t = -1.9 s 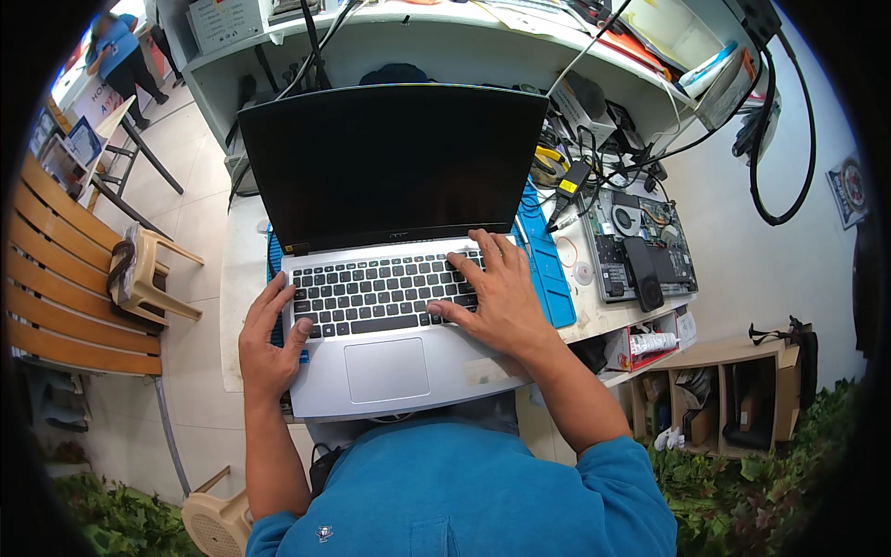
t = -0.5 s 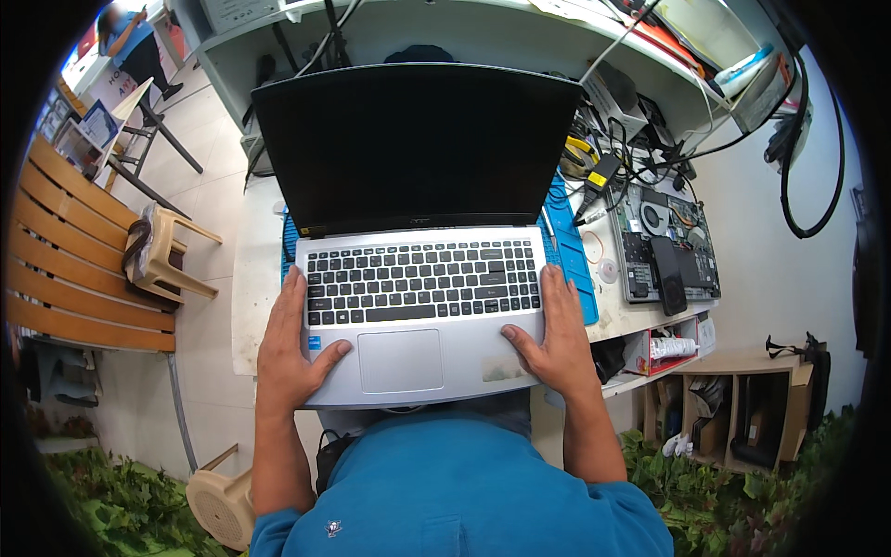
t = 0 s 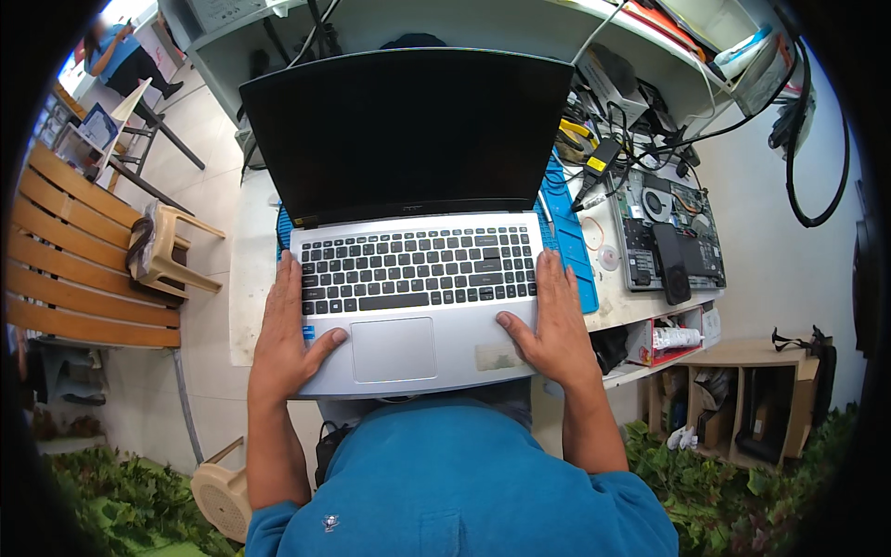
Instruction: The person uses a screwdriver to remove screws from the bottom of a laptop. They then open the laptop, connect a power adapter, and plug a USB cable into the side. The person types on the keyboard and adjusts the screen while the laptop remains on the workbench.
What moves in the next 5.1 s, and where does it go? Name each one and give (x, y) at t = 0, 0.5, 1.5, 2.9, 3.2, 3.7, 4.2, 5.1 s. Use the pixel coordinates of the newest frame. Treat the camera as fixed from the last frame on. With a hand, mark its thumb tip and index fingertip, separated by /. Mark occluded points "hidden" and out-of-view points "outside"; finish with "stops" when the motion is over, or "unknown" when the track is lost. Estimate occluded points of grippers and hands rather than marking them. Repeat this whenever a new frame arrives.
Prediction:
left hand: (346, 334)/(295, 259) (352, 328)/(292, 261) (325, 311)/(294, 269) unknown
right hand: (503, 318)/(550, 256) (510, 317)/(555, 256) (510, 316)/(551, 259) (524, 294)/(552, 256) (524, 294)/(552, 256) unknown

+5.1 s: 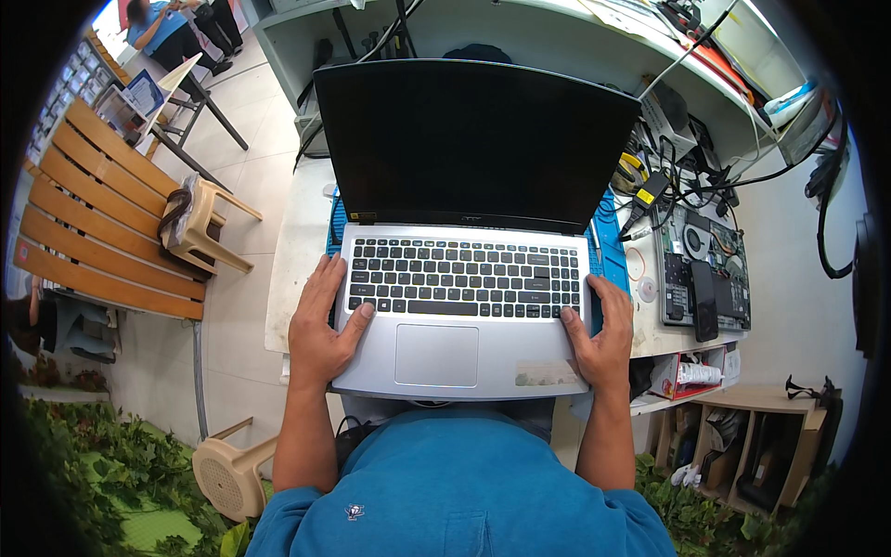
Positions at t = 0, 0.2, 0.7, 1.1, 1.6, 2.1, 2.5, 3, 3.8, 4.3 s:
left hand: (368, 306)/(344, 261) (370, 307)/(342, 263) (368, 307)/(343, 261) (370, 307)/(343, 263) (368, 306)/(342, 262) (375, 307)/(345, 265) (369, 307)/(344, 262) (368, 307)/(344, 263) outside/(439, 538) unknown

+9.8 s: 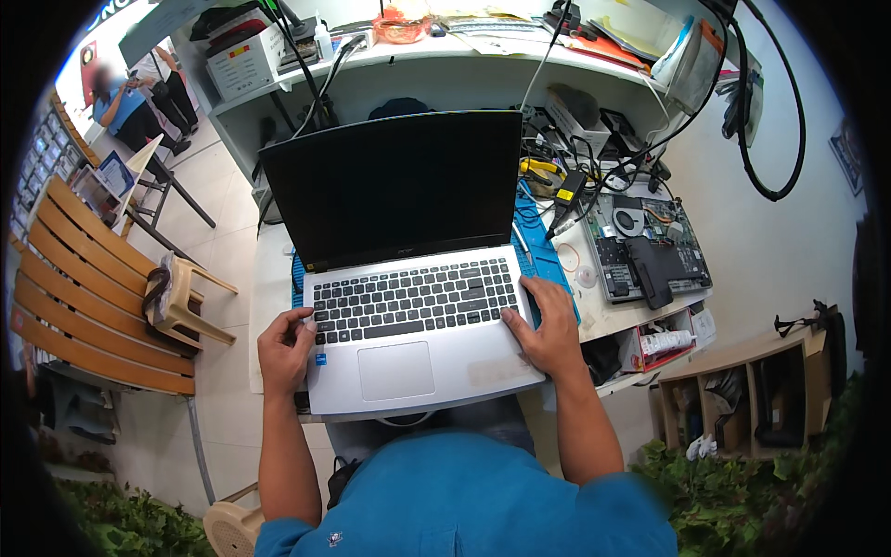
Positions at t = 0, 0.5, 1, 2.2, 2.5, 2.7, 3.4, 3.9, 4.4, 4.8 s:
left hand: (311, 325)/(310, 312) (313, 323)/(312, 310) (310, 324)/(308, 310) (251, 308)/(259, 299) (254, 309)/(262, 300) (259, 310)/(267, 301) (291, 313)/(292, 303) (317, 307)/(307, 301) (272, 223)/(274, 239) (268, 225)/(278, 242)
right hand: (507, 315)/(528, 281) (511, 310)/(530, 280) (517, 336)/(535, 309) (468, 409)/(462, 376) (470, 410)/(465, 378) (467, 412)/(464, 381) (472, 417)/(471, 386) (495, 311)/(492, 294) (538, 238)/(532, 229) (540, 244)/(532, 230)

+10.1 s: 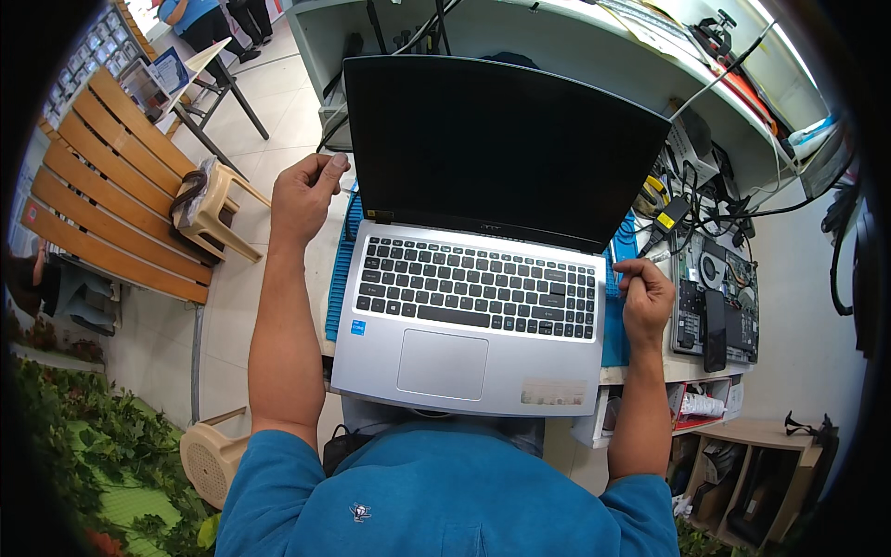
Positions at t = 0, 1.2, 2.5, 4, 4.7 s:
left hand: (345, 155)/(344, 173) (345, 153)/(344, 172) (367, 273)/(338, 250) (327, 153)/(317, 176) (330, 153)/(320, 176)

